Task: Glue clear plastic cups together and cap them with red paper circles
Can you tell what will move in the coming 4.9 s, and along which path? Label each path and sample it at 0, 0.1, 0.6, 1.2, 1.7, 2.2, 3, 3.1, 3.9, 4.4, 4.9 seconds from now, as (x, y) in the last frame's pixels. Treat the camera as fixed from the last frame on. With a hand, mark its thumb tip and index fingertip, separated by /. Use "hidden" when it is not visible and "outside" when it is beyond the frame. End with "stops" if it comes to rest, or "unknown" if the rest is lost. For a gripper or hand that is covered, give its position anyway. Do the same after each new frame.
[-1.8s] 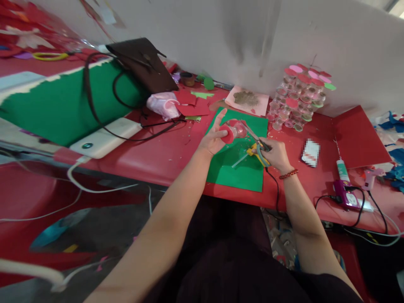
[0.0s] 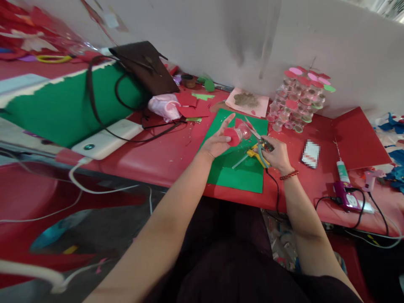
clear plastic cups with red paper caps: (237, 134) (237, 134) (236, 133) (236, 132) (235, 129) (236, 129) (228, 126) (231, 128) (229, 126) (230, 129) (235, 133)
grey-handled scissors: (261, 140) (261, 140) (261, 141) (265, 137) (269, 136) (274, 135) (267, 137) (268, 136) (267, 136) (259, 138) (259, 138)
left hand: (233, 138)/(234, 112) (233, 138)/(234, 112) (231, 137)/(232, 112) (231, 134)/(231, 112) (230, 128)/(233, 121) (230, 126)/(235, 124) (222, 119)/(228, 121) (226, 122)/(229, 121) (225, 124)/(225, 121) (225, 125)/(228, 123) (231, 133)/(237, 128)

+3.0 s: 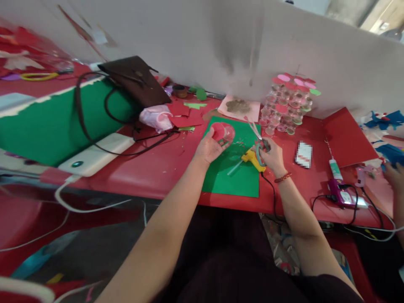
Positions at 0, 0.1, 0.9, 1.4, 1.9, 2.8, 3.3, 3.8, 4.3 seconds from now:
clear plastic cups with red paper caps: (222, 133) (225, 135) (223, 133) (224, 135) (228, 139) (231, 139) (229, 139) (230, 138) (233, 141)
grey-handled scissors: (261, 141) (261, 140) (260, 140) (253, 142) stops
left hand: (216, 126)/(222, 128) (220, 129)/(223, 128) (219, 131)/(219, 128) (219, 132)/(222, 130) (225, 140)/(230, 134) (226, 143)/(228, 138) (224, 141)/(228, 134) (225, 142)/(225, 133) (228, 145)/(230, 134)
right hand: (254, 146)/(259, 140) (255, 145)/(259, 141) (253, 147)/(258, 140) (247, 152)/(253, 144) (247, 153)/(252, 143) (247, 152)/(250, 144) (247, 153)/(249, 146) (247, 153)/(251, 144) (247, 152)/(252, 144)

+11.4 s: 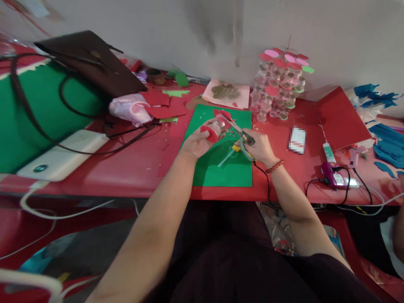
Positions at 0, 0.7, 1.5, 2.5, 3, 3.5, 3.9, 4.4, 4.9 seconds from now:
left hand: (211, 132)/(214, 122) (211, 132)/(214, 121) (211, 131)/(214, 119) (208, 133)/(218, 121) (209, 133)/(219, 120) (209, 132)/(217, 118) (207, 129)/(215, 114) (205, 127)/(211, 111) (209, 134)/(218, 115)

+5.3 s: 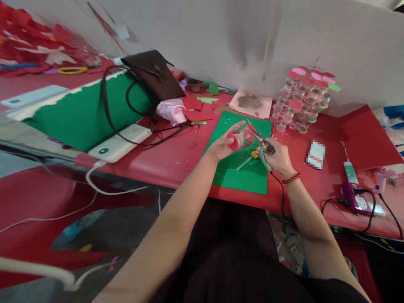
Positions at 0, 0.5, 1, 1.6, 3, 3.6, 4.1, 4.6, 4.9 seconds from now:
clear plastic cups with red paper caps: (241, 138) (238, 136) (239, 137) (239, 135) (236, 132) (235, 131) (236, 133) (240, 138) (240, 138)

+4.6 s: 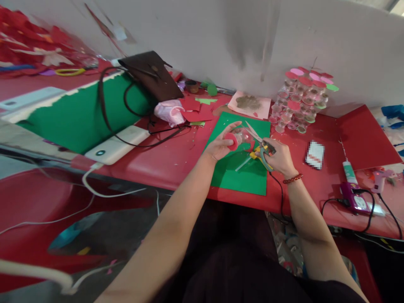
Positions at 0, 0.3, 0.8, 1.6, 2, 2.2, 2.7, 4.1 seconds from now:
grey-handled scissors: (263, 144) (263, 144) (264, 144) (264, 145) (264, 145) (264, 144) (267, 138) (273, 137)
left hand: (234, 142)/(239, 124) (234, 143)/(239, 123) (234, 143)/(238, 122) (232, 143)/(235, 118) (231, 141)/(233, 113) (232, 140)/(233, 114) (229, 131)/(237, 125) (231, 131)/(237, 124)
right hand: (258, 152)/(259, 142) (257, 152)/(259, 142) (257, 153)/(259, 142) (258, 153)/(260, 144) (258, 154)/(259, 145) (258, 152)/(260, 146) (260, 148)/(266, 140) (261, 144)/(269, 135)

